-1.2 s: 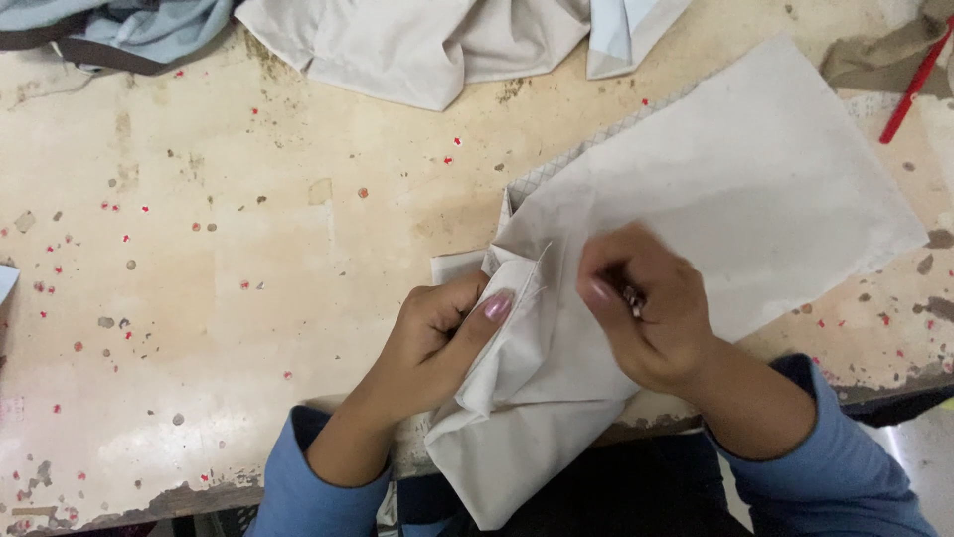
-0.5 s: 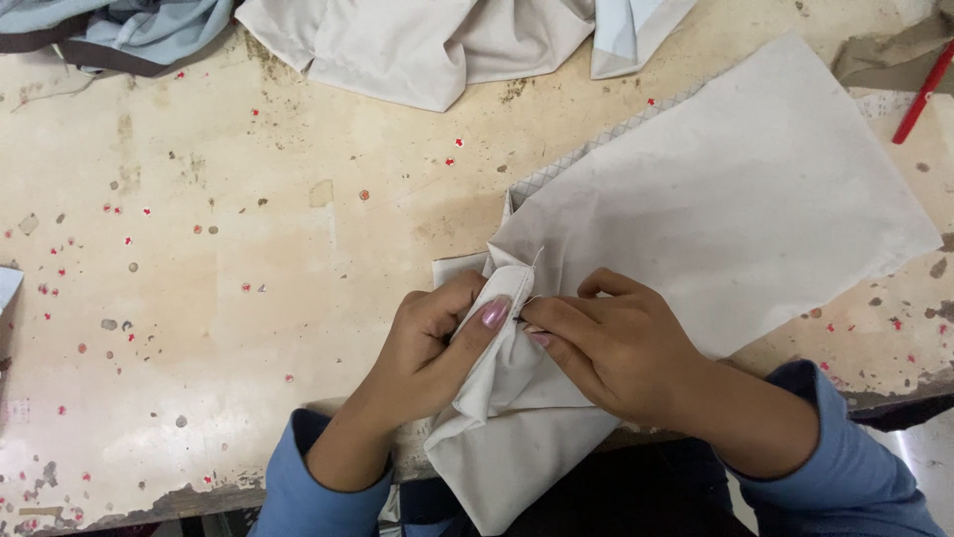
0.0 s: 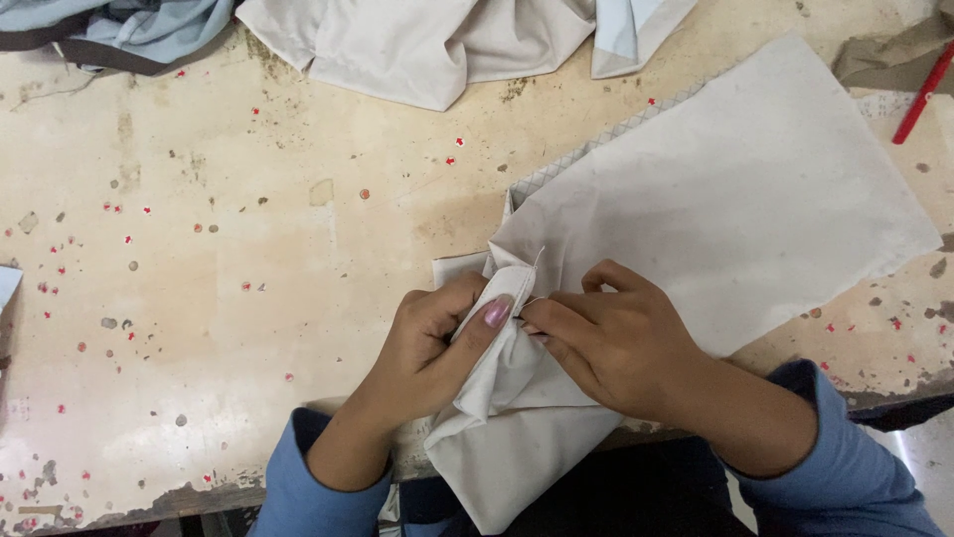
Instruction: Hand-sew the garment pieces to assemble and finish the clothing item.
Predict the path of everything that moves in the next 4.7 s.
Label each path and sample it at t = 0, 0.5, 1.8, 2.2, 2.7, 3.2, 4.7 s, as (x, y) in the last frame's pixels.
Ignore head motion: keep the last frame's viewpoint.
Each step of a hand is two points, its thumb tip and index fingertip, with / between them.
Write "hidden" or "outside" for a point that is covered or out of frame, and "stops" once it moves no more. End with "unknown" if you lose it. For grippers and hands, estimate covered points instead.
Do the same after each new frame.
small metal thread snips: (528, 327) (537, 324) hidden hidden (580, 344) (642, 273) (513, 343)
left hand: (498, 305)/(501, 337) (496, 307)/(503, 339) (513, 311)/(512, 341) (513, 311)/(509, 344) (510, 308)/(508, 339) (503, 298)/(502, 337) (491, 284)/(504, 322)
right hand: (539, 326)/(524, 326) (543, 325)/(516, 324) (546, 312)/(543, 311) (579, 299)/(566, 300) (538, 317)/(531, 314) (604, 256)/(592, 261) (516, 345)/(506, 348)

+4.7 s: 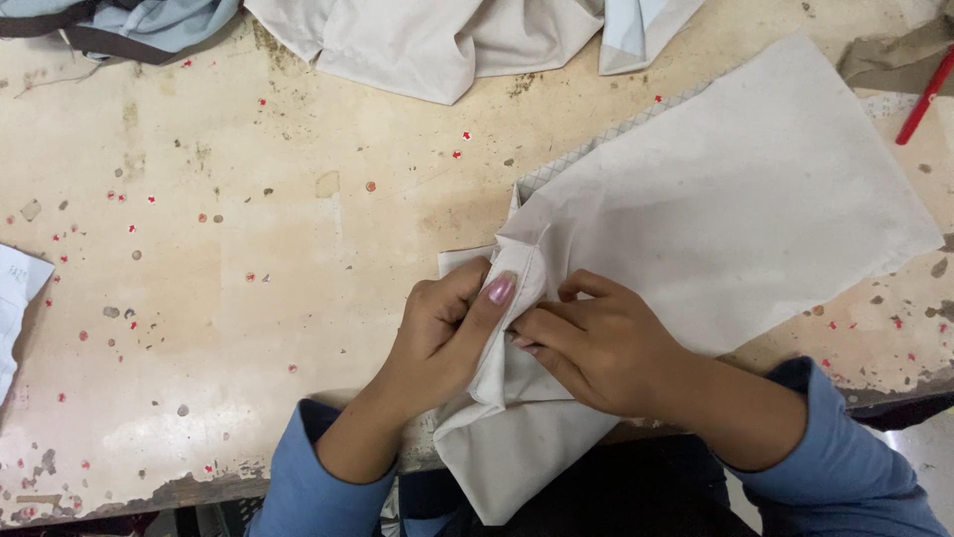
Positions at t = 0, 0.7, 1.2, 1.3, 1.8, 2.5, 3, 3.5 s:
small metal thread snips: (519, 339) (562, 331) (593, 325) (599, 324) (518, 352) (514, 353) (541, 333) (569, 313)
left hand: (499, 279)/(510, 318) (503, 281)/(508, 318) (514, 281)/(510, 338) (507, 274)/(503, 333) (490, 269)/(503, 321) (494, 273)/(507, 323) (499, 275)/(496, 324) (501, 268)/(489, 318)
right hand: (522, 341)/(511, 344) (525, 330)/(513, 323) (529, 340)/(524, 337) (552, 318)/(561, 326) (530, 355)/(496, 343) (524, 353)/(505, 351) (513, 380)/(498, 376) (519, 325)/(521, 296)

